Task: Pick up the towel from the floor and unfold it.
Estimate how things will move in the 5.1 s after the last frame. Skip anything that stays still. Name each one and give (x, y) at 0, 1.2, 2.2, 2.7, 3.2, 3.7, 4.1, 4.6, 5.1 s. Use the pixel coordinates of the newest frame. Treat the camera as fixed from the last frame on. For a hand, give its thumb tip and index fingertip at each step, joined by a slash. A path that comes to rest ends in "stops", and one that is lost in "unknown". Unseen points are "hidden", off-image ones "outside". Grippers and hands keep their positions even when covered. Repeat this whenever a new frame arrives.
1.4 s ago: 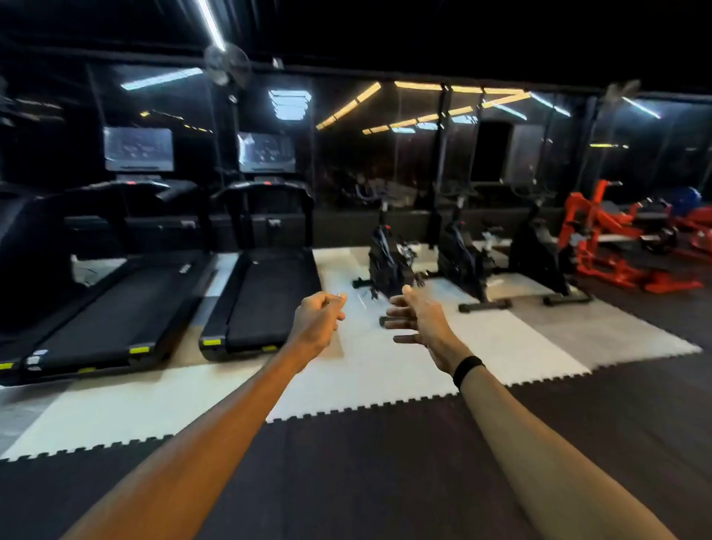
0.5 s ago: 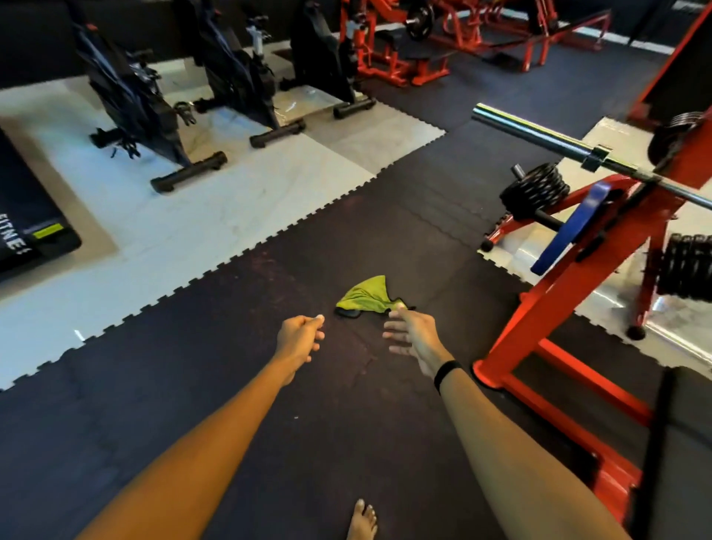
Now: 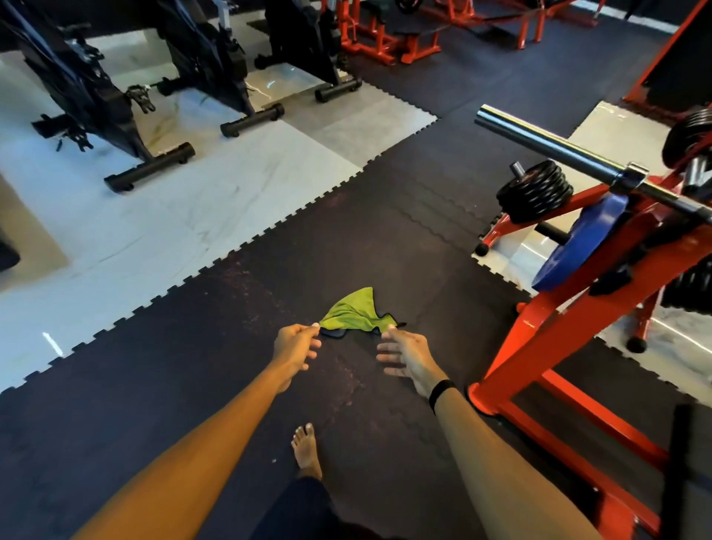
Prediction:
yellow-green and gray towel: (356, 313) (356, 313) (354, 291) (321, 228) (281, 148) (239, 91) (255, 78) (252, 68) (256, 75)
left hand: (314, 325)/(319, 336) (337, 288)/(337, 288) (342, 301)/(343, 298) (330, 197)/(327, 189) (266, 104)/(271, 94) (221, 21)/(220, 18) outside outside outside
right hand: (389, 328)/(380, 341) (366, 273)/(367, 281) (348, 299)/(350, 300) (336, 208)/(327, 205) (281, 118)/(295, 117) (267, 52)/(271, 50) (257, 28)/(267, 35) (261, 20)/(264, 26) (268, 28)/(267, 25)

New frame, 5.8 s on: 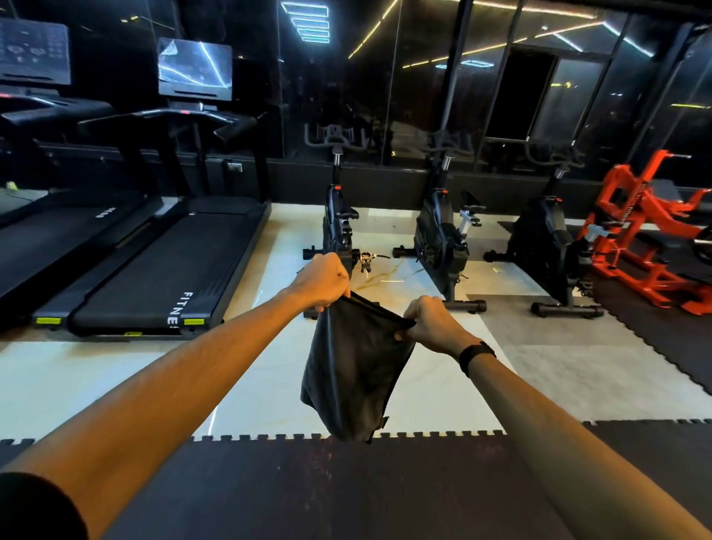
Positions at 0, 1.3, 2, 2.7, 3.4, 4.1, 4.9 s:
yellow-green and gray towel: (354, 365) (264, 401) (275, 349) (283, 305) (240, 288) (226, 250) (218, 207)
left hand: (333, 284)/(345, 298) (233, 321)/(223, 315) (259, 320)/(259, 315) (238, 265)/(240, 247) (201, 256)/(196, 245) (195, 221)/(191, 211) (187, 183)/(186, 177)
right hand: (398, 336)/(401, 330) (309, 338)/(316, 319) (300, 310)/(304, 304) (327, 268)/(331, 256) (283, 264)/(289, 255) (262, 227)/(264, 221) (239, 186)/(241, 182)

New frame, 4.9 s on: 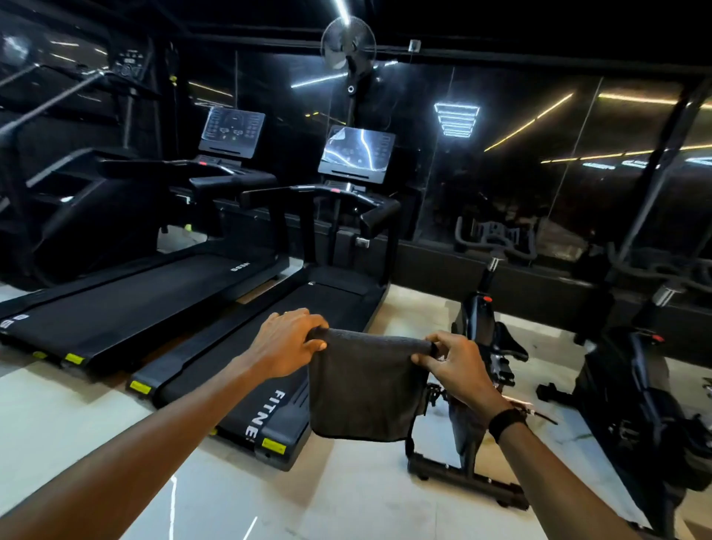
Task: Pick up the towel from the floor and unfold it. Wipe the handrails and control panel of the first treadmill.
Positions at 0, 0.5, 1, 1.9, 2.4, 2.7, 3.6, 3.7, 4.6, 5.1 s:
yellow-green and gray towel: (367, 385) (376, 312) (396, 245) (387, 227) (375, 214) (368, 213) (374, 232) (373, 222) (370, 218) (369, 217)
left hand: (328, 331)/(328, 317) (351, 283)/(351, 276) (378, 224)/(378, 220) (376, 215)/(372, 216) (364, 205)/(360, 209) (361, 205)/(359, 209) (364, 200)/(365, 206) (363, 200)/(365, 206) (365, 201)/(366, 213) (363, 196)/(363, 205)
right hand: (411, 351)/(416, 345) (410, 300)/(412, 295) (419, 236)/(421, 232) (405, 220)/(404, 217) (378, 210)/(383, 201) (359, 216)/(364, 209) (376, 222)/(379, 228) (371, 216)/(377, 219) (366, 212)/(372, 213) (366, 213)/(371, 214)

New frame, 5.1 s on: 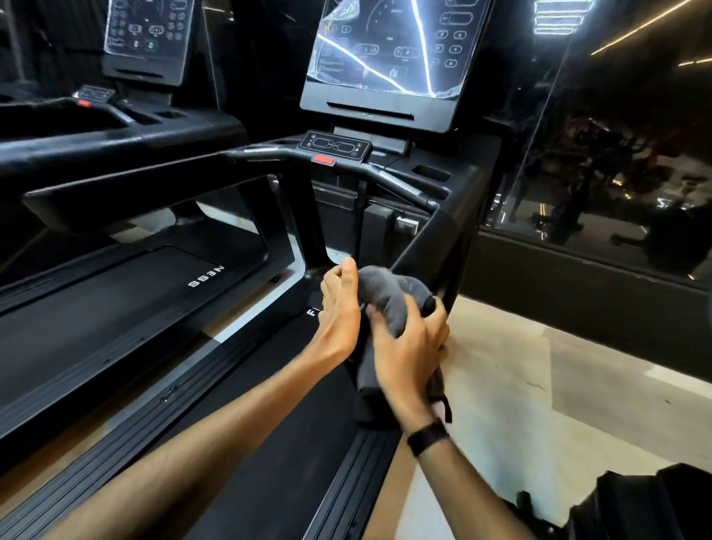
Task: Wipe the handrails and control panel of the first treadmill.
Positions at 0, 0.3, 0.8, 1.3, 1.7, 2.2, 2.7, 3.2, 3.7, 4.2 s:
yellow-green and gray towel: (384, 317) (386, 299) (374, 319) (385, 296) (401, 287) (394, 332) (417, 301) (415, 334) (410, 371) (429, 284)
left hand: (348, 254)/(362, 265) (344, 257)/(357, 265) (329, 257)/(344, 266) (327, 257)/(350, 268) (341, 259)/(362, 270) (359, 260)/(373, 279) (379, 267)/(379, 284) (392, 278)/(389, 300) (383, 274)/(386, 291) (355, 265)/(368, 273)
right hand: (372, 304)/(396, 295) (372, 280)/(393, 267) (352, 310)/(372, 294) (365, 286)/(387, 273) (384, 268)/(405, 262) (379, 317)/(399, 312) (403, 290)/(427, 292) (414, 305)/(431, 315) (419, 340)/(431, 350) (434, 262)/(452, 271)

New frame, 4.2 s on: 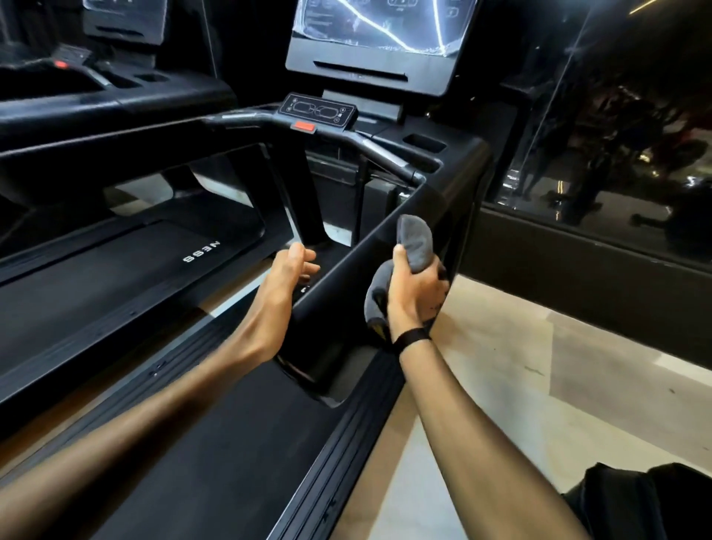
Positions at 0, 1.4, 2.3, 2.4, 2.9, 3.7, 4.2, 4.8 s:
yellow-green and gray towel: (398, 269) (404, 236) (427, 265) (405, 305) (408, 235) (392, 235) (385, 230) (401, 239)
left hand: (290, 248)/(319, 256) (363, 207)/(372, 229) (341, 202)/(339, 215) (341, 207)/(338, 213) (328, 199)/(343, 216) (310, 199)/(305, 190) (309, 199)/(303, 190) (352, 199)/(332, 192)
right hand: (404, 245)/(427, 254) (385, 225)/(409, 221) (421, 249)/(434, 262) (410, 276)/(419, 292) (395, 221)/(416, 221) (365, 231)/(384, 220) (359, 218)/(376, 210) (384, 226)/(396, 223)

